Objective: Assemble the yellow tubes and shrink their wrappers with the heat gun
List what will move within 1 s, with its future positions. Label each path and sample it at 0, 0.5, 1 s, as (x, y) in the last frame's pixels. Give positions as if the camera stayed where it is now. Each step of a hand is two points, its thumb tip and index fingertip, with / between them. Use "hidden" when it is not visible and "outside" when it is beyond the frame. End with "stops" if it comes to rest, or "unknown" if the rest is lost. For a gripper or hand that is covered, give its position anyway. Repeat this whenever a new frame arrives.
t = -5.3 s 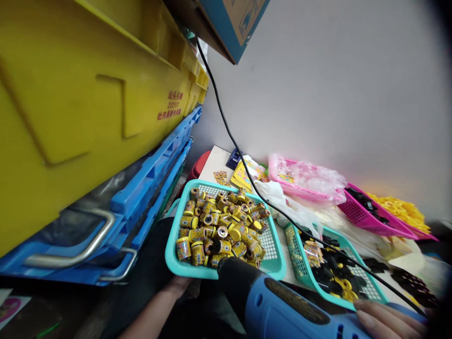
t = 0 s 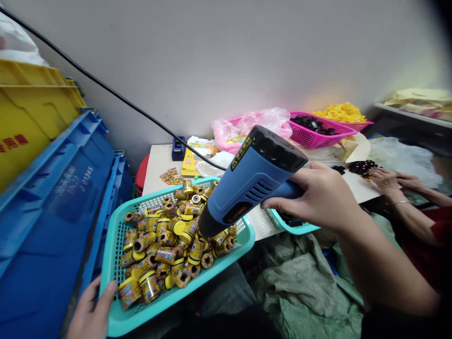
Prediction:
blue and black heat gun: (251, 179) (265, 177) (271, 173)
right hand: (262, 201)/(274, 186) (273, 204)/(287, 198) (276, 200)/(297, 192)

